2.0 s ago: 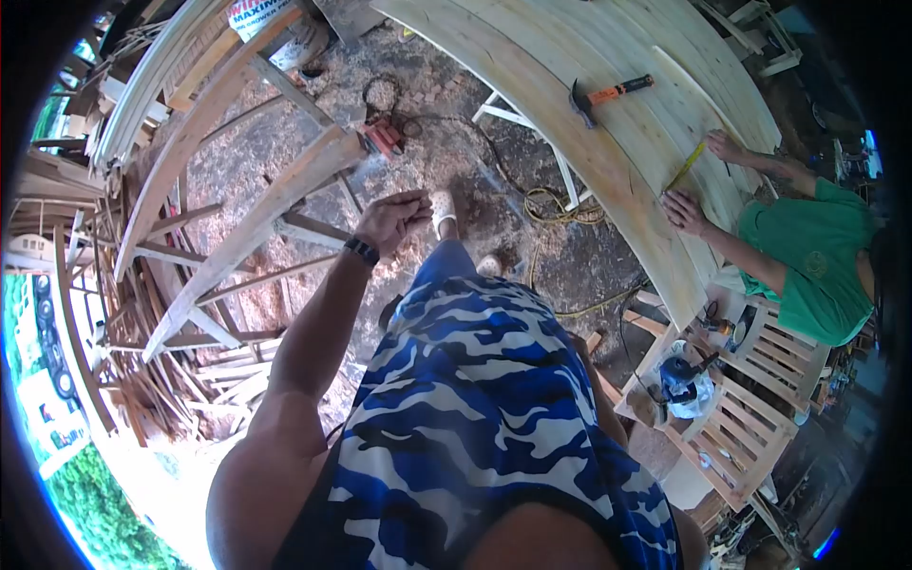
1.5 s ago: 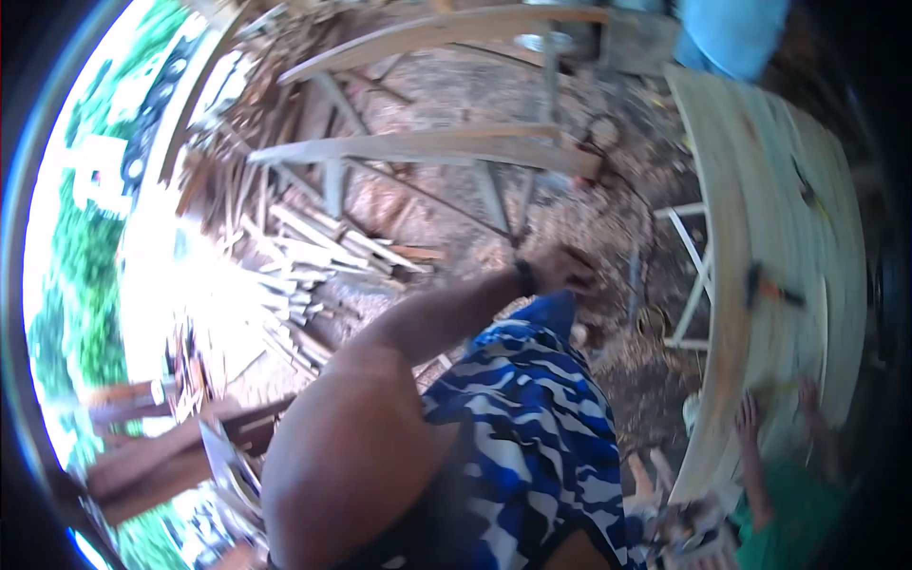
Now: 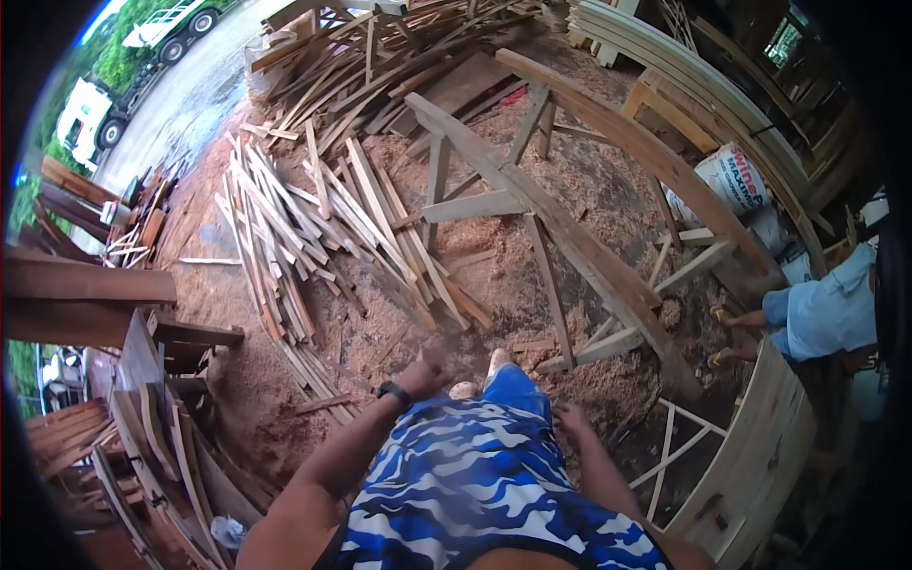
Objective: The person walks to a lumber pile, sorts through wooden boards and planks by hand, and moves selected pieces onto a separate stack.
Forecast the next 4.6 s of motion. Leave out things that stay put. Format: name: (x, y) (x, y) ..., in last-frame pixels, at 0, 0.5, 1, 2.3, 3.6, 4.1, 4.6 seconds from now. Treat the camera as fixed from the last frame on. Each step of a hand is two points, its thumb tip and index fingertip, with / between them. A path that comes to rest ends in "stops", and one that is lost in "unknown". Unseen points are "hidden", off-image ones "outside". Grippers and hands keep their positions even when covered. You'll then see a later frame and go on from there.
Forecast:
left hand: (450, 374)/(438, 374) (410, 365)/(399, 368) (305, 300)/(304, 305) (199, 98)/(197, 102) (229, 109)/(229, 113) (248, 84)/(249, 88) (238, 98)/(241, 101)
right hand: (552, 406)/(553, 401) (506, 274)/(506, 263) (465, 272)/(471, 269) (383, 135)/(388, 138) (291, 132)/(294, 138) (265, 136)/(267, 142) (283, 106)/(285, 111)

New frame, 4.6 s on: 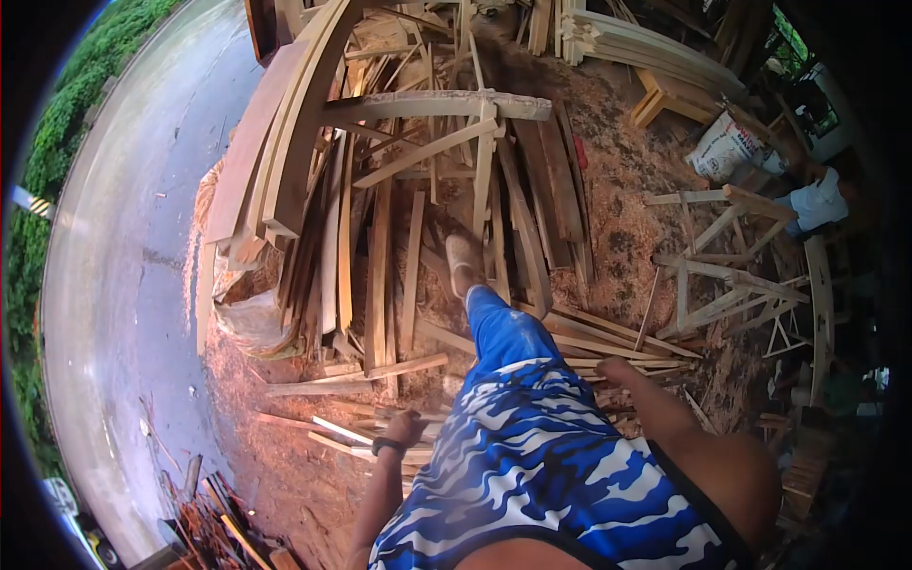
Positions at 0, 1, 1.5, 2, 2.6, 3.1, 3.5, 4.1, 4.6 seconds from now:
left hand: (427, 416)/(418, 411) (392, 80)/(384, 72) (385, 82)/(372, 85) (383, 85)/(372, 87) (384, 85)/(375, 88) (381, 94)/(374, 97) (384, 90)/(377, 95) (389, 94)/(372, 108) (432, 89)/(416, 80)
right hand: (596, 364)/(596, 367) (444, 85)/(442, 89) (415, 130)/(418, 135) (402, 137)/(418, 143) (430, 115)/(437, 123) (441, 107)/(444, 109) (508, 81)/(514, 82) (522, 355)/(521, 370) (544, 359)/(538, 369)

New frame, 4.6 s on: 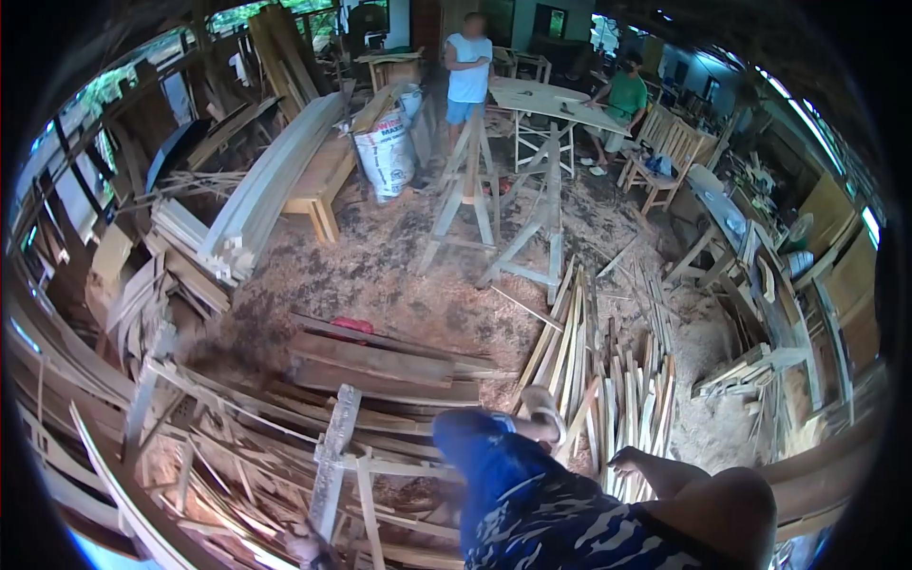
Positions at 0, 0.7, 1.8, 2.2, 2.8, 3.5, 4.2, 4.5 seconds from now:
left hand: (306, 513)/(285, 520) (360, 405)/(346, 393) (358, 392)/(331, 420) (352, 381)/(331, 409) (311, 292)/(315, 301) (258, 318)/(265, 324) (200, 416)/(213, 420) (212, 437)/(229, 440)
right hand: (605, 460)/(608, 463) (578, 331)/(575, 334) (445, 239)/(444, 239) (388, 202)/(389, 204) (259, 209)/(258, 212) (163, 302)/(161, 309) (147, 407)/(146, 419) (146, 406)/(144, 419)

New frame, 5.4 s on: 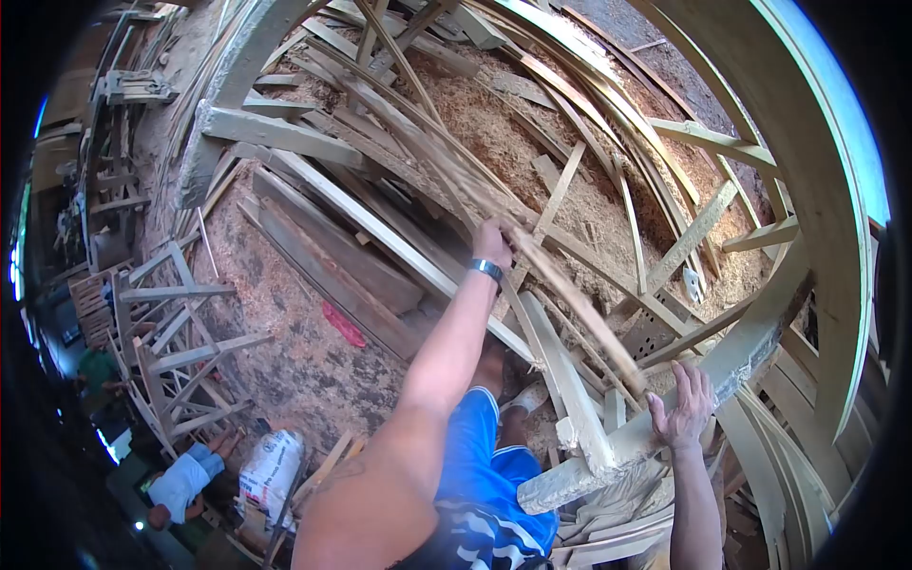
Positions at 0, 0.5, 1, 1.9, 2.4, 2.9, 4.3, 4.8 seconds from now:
long narrow wooden slat: (492, 221) (473, 205) (455, 222) (554, 503) (378, 429) (49, 262) (93, 253) hidden
left hand: (509, 210)/(511, 212) (476, 185)/(494, 199) (458, 197)/(475, 212) (595, 504)/(603, 506) (330, 394)/(343, 384) (225, 367)/(235, 360) (324, 398)/(329, 397) (307, 362)/(313, 359)
right hand: (652, 390)/(679, 362) (653, 392)/(680, 363) (655, 395)/(681, 366) outside/(652, 563) (649, 541)/(671, 522) (52, 300)/(61, 278) (114, 271)/(122, 254) (166, 297)/(168, 265)

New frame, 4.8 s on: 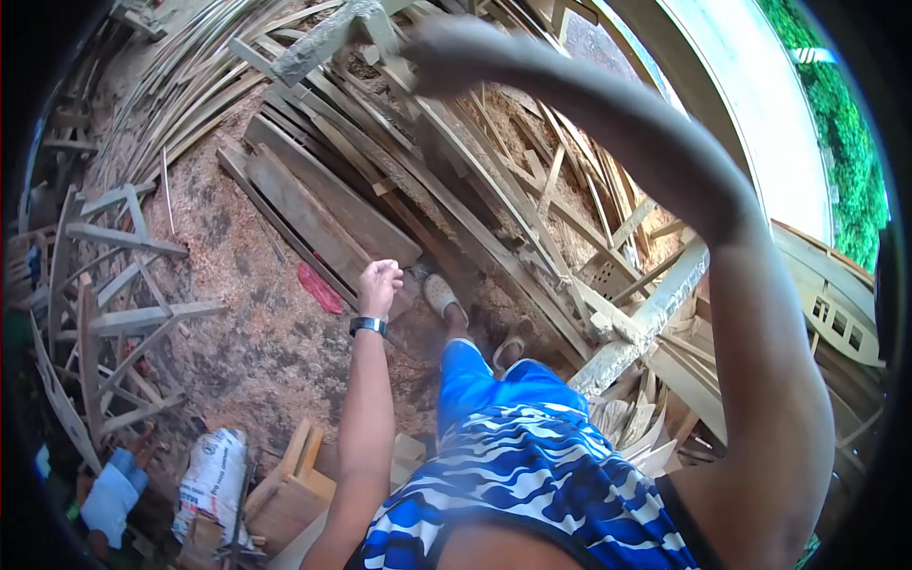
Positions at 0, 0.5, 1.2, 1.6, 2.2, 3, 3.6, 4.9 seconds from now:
thin flexible wood strip: hidden (530, 175) (546, 166) (567, 122) (681, 205) (786, 198) hidden hidden
short pale wooden stick: (550, 185) (550, 185) (550, 185) (550, 185) (550, 185) (550, 185) (550, 185) (436, 191)
left hand: (394, 258)/(395, 259) (497, 200)/(488, 180) (507, 206)/(505, 176) (525, 188)/(520, 171) (500, 184)/(496, 166) (528, 233)/(522, 211) (527, 215)/(527, 195) (505, 143)/(507, 144)
right hand: (410, 88)/(412, 67) (562, 243)/(572, 239) (559, 226)/(564, 229) (574, 169)/(578, 173) (751, 295)/(755, 289) (769, 322)/(770, 318) (714, 156)/(719, 146) (539, 190)/(542, 172)

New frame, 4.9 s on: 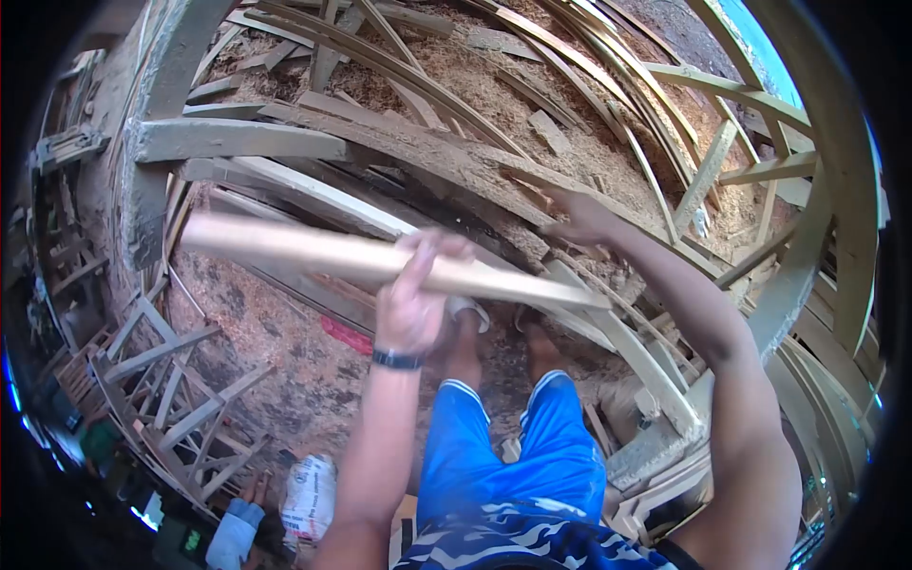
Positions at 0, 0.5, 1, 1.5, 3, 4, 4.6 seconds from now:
short pale wooden stick: (399, 262) (394, 346) (402, 334) (464, 271) (448, 363) (448, 374) (335, 440)
long tan wooden plank: (534, 177) (509, 166) (498, 165) (511, 125) (547, 179) (555, 132) (395, 186)
reddish-brown wooden board: (420, 152) (420, 152) (477, 178) (506, 181) (470, 177) (470, 177) hidden
left hand: (422, 243)/(434, 230) (351, 332)/(372, 313) (367, 317)/(396, 298) (457, 261)/(474, 241) (333, 383)/(342, 363) (352, 387)/(360, 368) (269, 463)/(271, 440)
right hand: (543, 227)/(546, 183) (450, 171)/(447, 132) (487, 166)/(483, 175) (515, 149)/(509, 136) (573, 199)/(576, 187) (638, 190)/(645, 168) (596, 276)/(608, 249)

